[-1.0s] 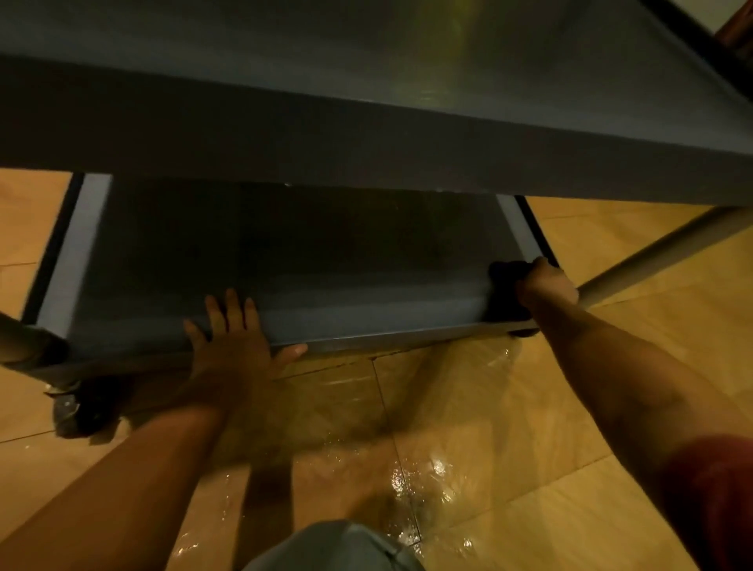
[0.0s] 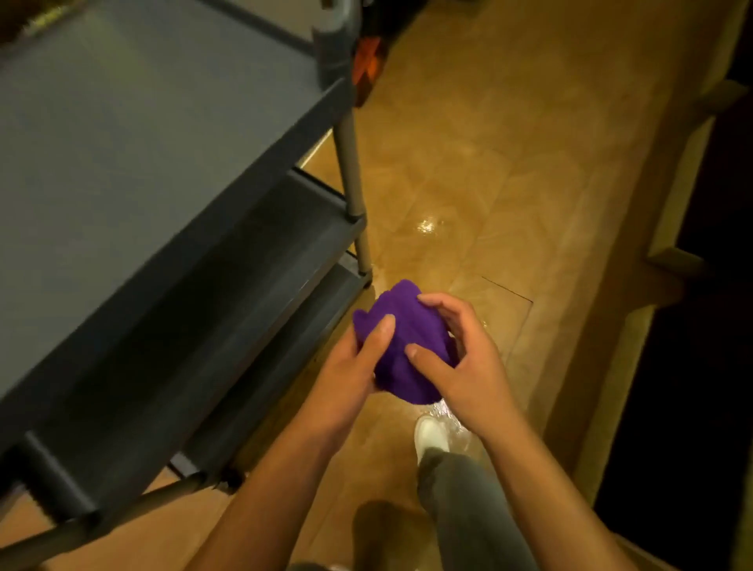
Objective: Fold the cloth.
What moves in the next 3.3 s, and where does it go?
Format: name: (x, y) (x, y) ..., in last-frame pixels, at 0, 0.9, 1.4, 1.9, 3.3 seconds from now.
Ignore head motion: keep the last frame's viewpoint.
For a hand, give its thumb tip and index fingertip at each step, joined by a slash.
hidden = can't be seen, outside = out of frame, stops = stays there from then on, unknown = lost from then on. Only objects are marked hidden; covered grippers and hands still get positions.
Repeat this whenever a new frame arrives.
purple cloth: (407, 341) outside outside outside outside
left hand: (395, 322)/(403, 310) outside outside outside outside
right hand: (406, 349)/(420, 298) outside outside outside outside

